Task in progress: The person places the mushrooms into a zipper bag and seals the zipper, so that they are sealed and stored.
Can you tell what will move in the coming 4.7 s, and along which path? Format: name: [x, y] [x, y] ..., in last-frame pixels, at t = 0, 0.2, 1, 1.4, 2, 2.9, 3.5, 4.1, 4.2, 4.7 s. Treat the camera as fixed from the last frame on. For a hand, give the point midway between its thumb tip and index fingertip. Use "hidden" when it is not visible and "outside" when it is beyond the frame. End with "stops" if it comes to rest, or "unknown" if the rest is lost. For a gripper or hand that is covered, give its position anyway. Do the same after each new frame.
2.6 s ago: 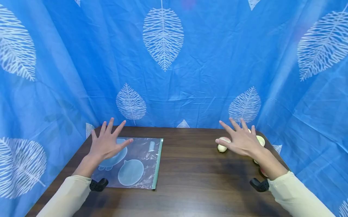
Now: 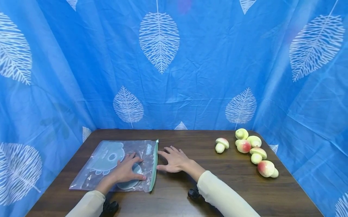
left hand: [145, 170] [145, 170] [142, 169] [144, 167] [142, 165] [146, 158] [146, 163] [150, 166] [150, 167] [148, 170]

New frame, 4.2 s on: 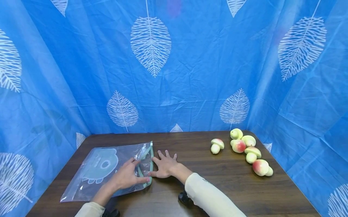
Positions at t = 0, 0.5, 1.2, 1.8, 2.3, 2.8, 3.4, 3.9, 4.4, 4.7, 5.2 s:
left hand: [145, 170] [143, 173] [145, 173] [145, 175] [144, 173] [142, 180] [143, 176] [146, 175] [140, 170] [139, 172] [139, 178]

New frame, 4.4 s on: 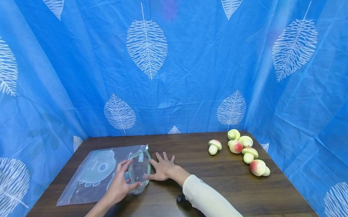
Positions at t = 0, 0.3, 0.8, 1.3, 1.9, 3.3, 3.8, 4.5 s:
left hand: [138, 172] [136, 175] [137, 180] [139, 181] stops

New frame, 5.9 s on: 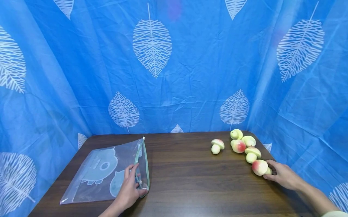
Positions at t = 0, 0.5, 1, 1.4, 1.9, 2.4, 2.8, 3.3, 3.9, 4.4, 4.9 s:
clear zipper bag with green zip: [108, 172] [108, 172] [108, 172] [109, 171] [108, 172] [108, 171] [109, 171] [109, 171] [110, 169] [111, 169] [113, 167]
pale yellow mushroom with red-tinted cap: [262, 168] [258, 163] [243, 156] [229, 151] [212, 147] [196, 145] [182, 146] [164, 146] [149, 152] [149, 155] [147, 157]
right hand: [265, 171] [261, 166] [246, 157] [232, 153] [215, 149] [199, 148] [185, 148] [167, 148] [151, 153] [151, 157] [149, 157]

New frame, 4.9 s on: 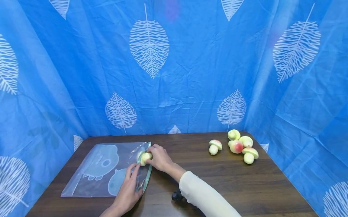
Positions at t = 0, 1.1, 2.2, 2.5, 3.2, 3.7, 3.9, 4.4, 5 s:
pale yellow mushroom with red-tinted cap: [145, 159] [135, 158] stops
right hand: [146, 158] [143, 158] [163, 149] [172, 148] [194, 144] [213, 145] [220, 146] [239, 147] [255, 148]

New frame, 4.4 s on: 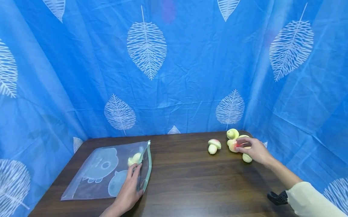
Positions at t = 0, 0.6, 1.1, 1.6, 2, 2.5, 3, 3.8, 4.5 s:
pale yellow mushroom with red-tinted cap: [248, 156] [248, 156] [249, 155] [249, 154] [245, 149] [229, 147] [217, 147] [194, 149] [173, 151]
right hand: [237, 146] [253, 147] [252, 149] [253, 150] [251, 145] [233, 142] [222, 142] [197, 146] [176, 148]

